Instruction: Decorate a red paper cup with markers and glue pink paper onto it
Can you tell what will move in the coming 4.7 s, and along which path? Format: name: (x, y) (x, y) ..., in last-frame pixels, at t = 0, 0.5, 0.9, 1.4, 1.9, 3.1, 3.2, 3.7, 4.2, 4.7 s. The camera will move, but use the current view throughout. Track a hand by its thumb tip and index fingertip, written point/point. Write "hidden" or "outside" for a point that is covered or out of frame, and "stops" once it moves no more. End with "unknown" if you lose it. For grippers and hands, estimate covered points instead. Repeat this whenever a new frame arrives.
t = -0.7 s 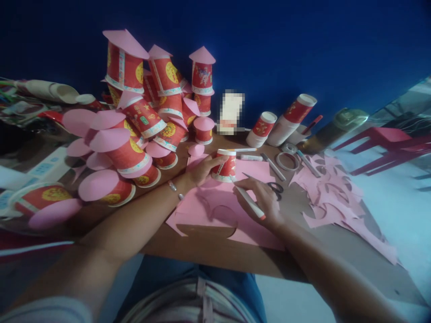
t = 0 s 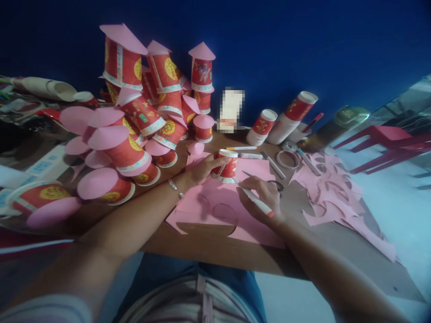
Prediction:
white marker with orange-red end: (257, 201) (251, 201) (252, 204) (248, 204) (246, 203) (249, 203) (251, 203) (245, 203) stops

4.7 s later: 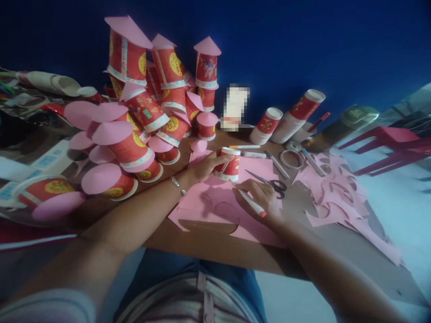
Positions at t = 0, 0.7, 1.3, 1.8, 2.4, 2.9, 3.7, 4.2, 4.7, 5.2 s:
left hand: (237, 156)/(234, 160) (235, 154)/(235, 159) (228, 154)/(233, 152) (237, 161)/(232, 154) (233, 158)/(233, 153) (233, 159)/(235, 154) (231, 158)/(234, 153) (228, 156)/(234, 148) (228, 160)/(234, 151) (230, 161)/(236, 152)

